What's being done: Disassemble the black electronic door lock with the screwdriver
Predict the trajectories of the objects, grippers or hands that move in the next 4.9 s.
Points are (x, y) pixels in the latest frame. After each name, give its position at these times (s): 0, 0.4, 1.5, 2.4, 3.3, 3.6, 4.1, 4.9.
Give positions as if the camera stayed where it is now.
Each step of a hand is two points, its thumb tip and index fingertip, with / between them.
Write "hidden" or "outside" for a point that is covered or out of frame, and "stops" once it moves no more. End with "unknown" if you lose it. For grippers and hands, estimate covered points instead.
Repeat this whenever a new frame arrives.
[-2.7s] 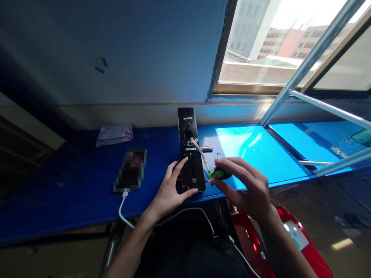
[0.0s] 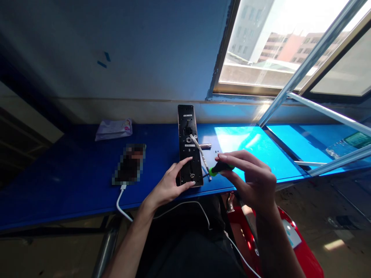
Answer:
green and black screwdriver: (220, 168) (220, 165) (218, 165) (218, 165) (246, 142) (240, 141) (254, 139) (247, 143)
small dark screw: hidden hidden hidden hidden (218, 148) (220, 146) (219, 143) (199, 164)
left hand: (194, 182)/(191, 158) (194, 182)/(191, 158) (194, 182)/(191, 158) (194, 182)/(192, 158) (213, 149)/(217, 144) (212, 146)/(214, 147) (216, 152)/(217, 148) (202, 169)/(196, 169)
right hand: (220, 171)/(219, 156) (223, 165)/(223, 150) (223, 168)/(217, 149) (216, 170)/(212, 158) (241, 138)/(248, 136) (235, 138)/(243, 137) (248, 135)/(260, 132) (238, 140)/(254, 123)

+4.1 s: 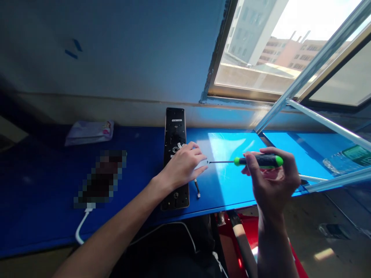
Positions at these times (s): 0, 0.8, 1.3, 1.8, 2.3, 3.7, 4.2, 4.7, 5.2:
green and black screwdriver: (252, 161) (243, 181) (207, 190) (174, 195) (155, 203) (148, 210) (150, 219) (153, 216) (158, 209)
small dark screw: (208, 162) (180, 193) (166, 203) hidden hidden hidden hidden hidden hidden
left hand: (206, 167)/(208, 162) (186, 194)/(179, 194) (177, 202)/(170, 203) (167, 213)/(167, 201) (167, 210)/(165, 202) (167, 210)/(167, 193) stops
right hand: (244, 154)/(259, 151) (231, 174)/(253, 152) (190, 197)/(223, 159) (164, 207)/(167, 176) (146, 213)/(136, 196) (163, 203)/(126, 192) (163, 210)/(129, 204) (166, 208)/(134, 200) (164, 200)/(142, 191)

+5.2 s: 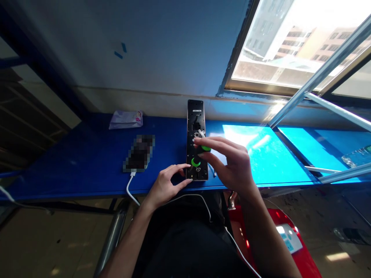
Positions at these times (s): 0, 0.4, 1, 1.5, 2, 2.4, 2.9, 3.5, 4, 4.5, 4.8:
green and black screwdriver: (199, 156) (198, 158) (204, 158) (201, 159) (197, 156) (199, 155) (198, 158) (193, 164) (191, 169) (196, 165) (199, 162)
left hand: (191, 179)/(190, 165) (191, 179)/(190, 165) (191, 180)/(190, 165) (191, 180)/(191, 165) (190, 179)/(188, 159) (180, 168)/(186, 162) (185, 177)/(190, 162) (176, 176)/(190, 163) (178, 174)/(186, 174) (180, 169)/(191, 162) (190, 167)/(193, 155)
right hand: (200, 154)/(191, 142) (204, 154)/(190, 140) (200, 157)/(200, 146) (198, 155)/(196, 144) (204, 153)/(192, 138) (200, 153)/(195, 137) (204, 157)/(190, 141) (194, 168)/(179, 154) (195, 177)/(179, 165) (194, 173)/(187, 155) (199, 169)/(193, 149)

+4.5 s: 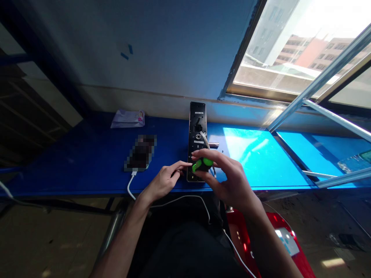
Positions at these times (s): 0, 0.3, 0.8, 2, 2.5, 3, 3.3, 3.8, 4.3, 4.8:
green and black screwdriver: (201, 165) (203, 162) (198, 171) (206, 169) (231, 162) (256, 146) (249, 140) (250, 139) (265, 129) (256, 127)
small dark screw: hidden hidden hidden hidden hidden (226, 147) hidden hidden hidden (213, 141)
left hand: (182, 170)/(192, 164) (191, 168)/(195, 156) (192, 171)/(196, 156) unknown
right hand: (197, 174)/(192, 155) (202, 169)/(198, 150) (200, 177)/(191, 168) (203, 174)/(197, 162) (225, 166)/(242, 149) (248, 147)/(263, 136) (244, 142)/(257, 132) (244, 142)/(258, 130) (254, 132)/(280, 113) (248, 130)/(273, 108)

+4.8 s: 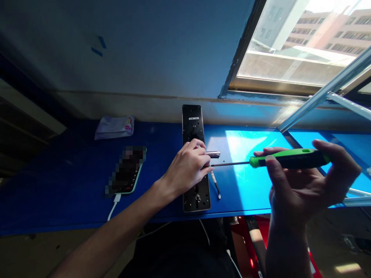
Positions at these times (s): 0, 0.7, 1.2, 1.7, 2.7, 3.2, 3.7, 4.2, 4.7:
green and black screwdriver: (277, 160) (262, 165) (245, 163) (212, 169) (188, 179) (190, 177) (185, 173) (187, 180) (196, 176)
small dark screw: (210, 165) (204, 175) (191, 181) hidden hidden hidden hidden hidden hidden
left hand: (211, 169)/(207, 169) (207, 175)/(202, 176) (200, 176)/(197, 180) (191, 187)/(196, 175) (187, 187)/(188, 174) (188, 188)/(189, 172) stops
right hand: (262, 158)/(313, 136) (246, 165)/(293, 143) (233, 170)/(271, 133) (208, 173)/(217, 146) (187, 171)/(180, 160) (194, 170)/(184, 149) (197, 164)/(171, 145) (189, 174)/(173, 162) (191, 170)/(190, 157)

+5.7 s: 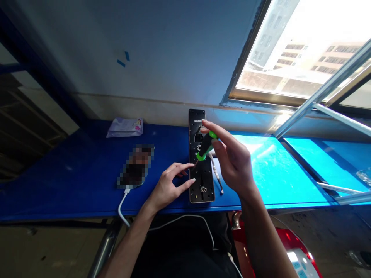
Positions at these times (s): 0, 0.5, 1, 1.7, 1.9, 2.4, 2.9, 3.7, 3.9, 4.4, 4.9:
green and black screwdriver: (205, 148) (205, 152) (206, 155) (200, 157) (199, 156) (207, 155) (266, 142) (259, 134) (250, 111) (218, 102) (221, 104)
small dark screw: hidden hidden hidden hidden hidden hidden (231, 158) (233, 143) (219, 129) (199, 128) (200, 131)
left hand: (193, 180)/(195, 165) (194, 180)/(194, 165) (193, 180)/(194, 165) (194, 181)/(194, 165) (194, 180)/(193, 165) (195, 181)/(195, 163) (209, 160)/(214, 151) (214, 148)/(219, 144) (206, 152)/(209, 144) (199, 150)/(200, 147) (190, 145)/(191, 149)
right hand: (215, 144)/(203, 123) (208, 149)/(202, 131) (201, 152)/(201, 139) (200, 160)/(188, 145) (192, 161)/(188, 151) (204, 157)/(203, 145) (255, 146)/(276, 127) (253, 136)/(268, 120) (242, 116)/(261, 89) (211, 108)/(217, 85) (214, 109)/(220, 87)

